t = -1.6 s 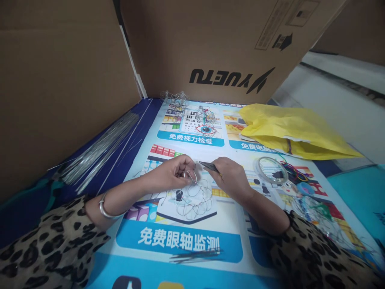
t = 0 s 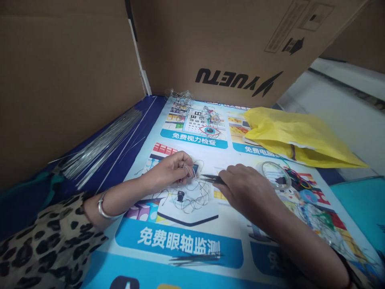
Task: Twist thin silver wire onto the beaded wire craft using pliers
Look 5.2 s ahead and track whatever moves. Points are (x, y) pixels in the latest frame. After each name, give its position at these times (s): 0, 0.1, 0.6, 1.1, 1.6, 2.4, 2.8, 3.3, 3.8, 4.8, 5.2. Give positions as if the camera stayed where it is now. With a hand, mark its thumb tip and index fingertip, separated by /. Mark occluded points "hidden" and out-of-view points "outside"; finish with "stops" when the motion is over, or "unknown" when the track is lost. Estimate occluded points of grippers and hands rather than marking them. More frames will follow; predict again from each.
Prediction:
needle-nose pliers: (217, 180) (212, 184) (211, 186) (213, 187) (213, 187) (214, 186) (213, 186) (213, 186) (213, 186) (213, 166) (214, 166)
left hand: (194, 171)/(191, 167) (193, 170)/(190, 166) (195, 174)/(192, 169) (192, 172)/(192, 168) (193, 170)/(191, 165) (197, 181)/(196, 171) (199, 179)/(196, 172) (198, 180)/(195, 174) (195, 176)/(193, 172) (193, 172)/(192, 168) (193, 172)/(194, 166)
right hand: (218, 182)/(224, 183) (215, 186)/(220, 188) (222, 188)/(221, 194) (222, 189)/(224, 195) (223, 189)/(224, 195) (226, 188)/(224, 194) (226, 187)/(223, 193) (226, 187)/(223, 193) (219, 187)/(221, 190) (211, 165)/(222, 171) (211, 166)/(221, 172)

